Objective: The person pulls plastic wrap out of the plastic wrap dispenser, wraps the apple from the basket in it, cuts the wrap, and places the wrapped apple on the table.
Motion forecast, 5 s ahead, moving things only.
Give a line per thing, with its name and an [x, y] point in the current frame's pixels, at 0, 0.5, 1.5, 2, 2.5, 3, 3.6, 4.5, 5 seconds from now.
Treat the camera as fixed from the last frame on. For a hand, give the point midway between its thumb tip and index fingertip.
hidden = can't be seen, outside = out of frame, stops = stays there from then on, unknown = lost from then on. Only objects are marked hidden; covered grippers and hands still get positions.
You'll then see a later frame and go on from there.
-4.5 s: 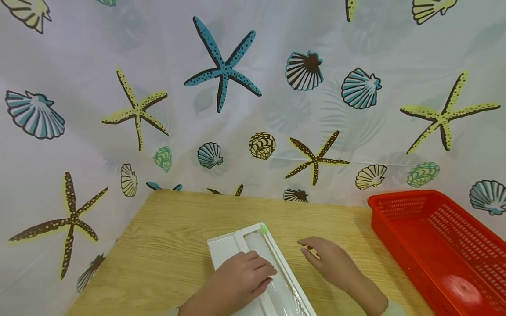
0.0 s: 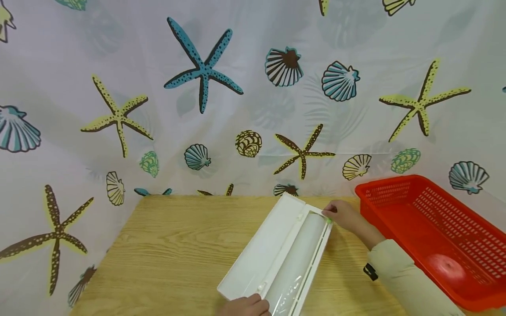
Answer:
white plastic wrap dispenser: [281, 262] [281, 257] [284, 248] [285, 250] [285, 252] [284, 249] [282, 243] [277, 223] [276, 213]
left hand: [269, 313] [248, 301] [228, 263] [230, 254] [227, 242] [224, 233] [224, 228] [225, 211] [226, 201]
right hand: [321, 211] [335, 220] [342, 231] [347, 242] [350, 255] [346, 249] [340, 241] [331, 220] [327, 212]

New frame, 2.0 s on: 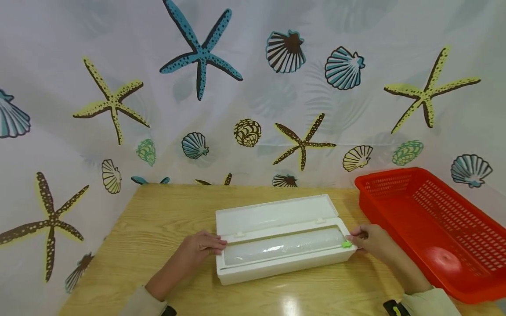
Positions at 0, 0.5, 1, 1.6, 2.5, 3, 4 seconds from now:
white plastic wrap dispenser: [283, 241] [283, 243] [282, 240] [280, 234] [276, 214] [274, 205] [273, 196]
left hand: [227, 245] [224, 232] [222, 224] [222, 219] [223, 202] [224, 192] [225, 182]
right hand: [345, 234] [347, 247] [344, 242] [338, 234] [330, 213] [326, 204] [322, 194]

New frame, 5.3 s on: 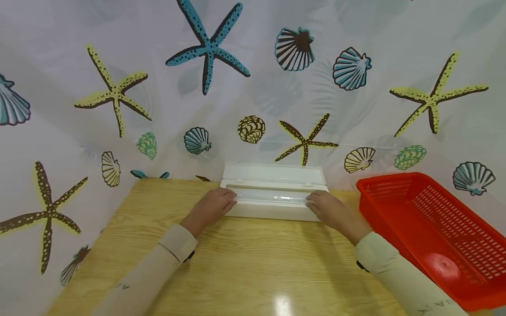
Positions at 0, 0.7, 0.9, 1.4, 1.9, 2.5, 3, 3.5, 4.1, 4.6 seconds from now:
left hand: [238, 196] [238, 194] [239, 194] [239, 189] [239, 185] [241, 178] [240, 177] [237, 180] [236, 179] [235, 175]
right hand: [305, 199] [304, 196] [304, 195] [304, 195] [304, 195] [297, 196] [287, 195] [311, 196] [315, 192] [318, 185]

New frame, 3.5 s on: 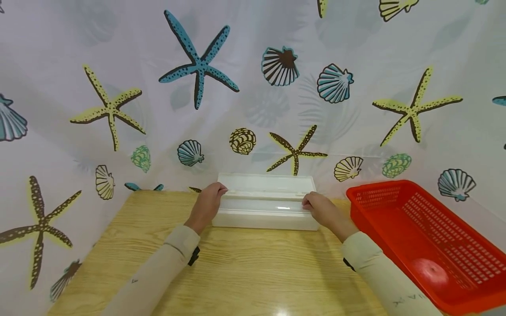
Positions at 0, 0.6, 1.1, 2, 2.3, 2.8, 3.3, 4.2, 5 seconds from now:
clear plastic wrap sheet: [264, 203] [265, 202] [266, 199] [267, 192] [267, 187] [267, 180] [268, 173] [268, 158] [270, 153]
left hand: [229, 189] [228, 188] [227, 185] [226, 174] [224, 168] [222, 155] [220, 140] [211, 116] [202, 108]
right hand: [302, 204] [306, 200] [308, 193] [312, 179] [313, 173] [317, 159] [323, 144] [331, 118] [348, 110]

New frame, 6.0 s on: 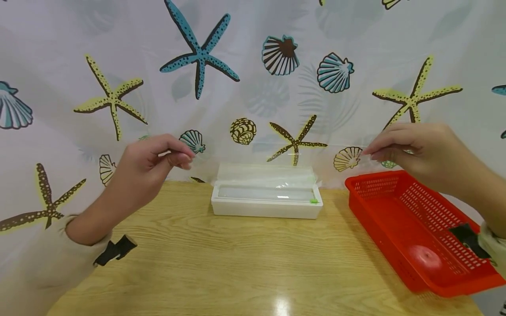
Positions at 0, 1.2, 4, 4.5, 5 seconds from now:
clear plastic wrap sheet: [273, 172] [271, 206] hidden [268, 260] [269, 258]
left hand: [194, 160] [188, 213] unknown
right hand: [367, 158] [368, 221] unknown

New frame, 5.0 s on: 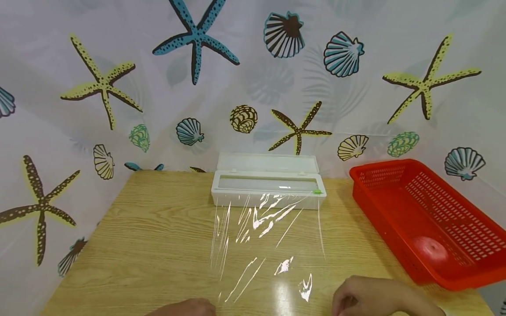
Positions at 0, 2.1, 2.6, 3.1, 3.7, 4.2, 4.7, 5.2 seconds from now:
red apple: [430, 250] hidden [425, 243] [426, 240] [427, 237] [424, 234] [397, 237] [361, 244]

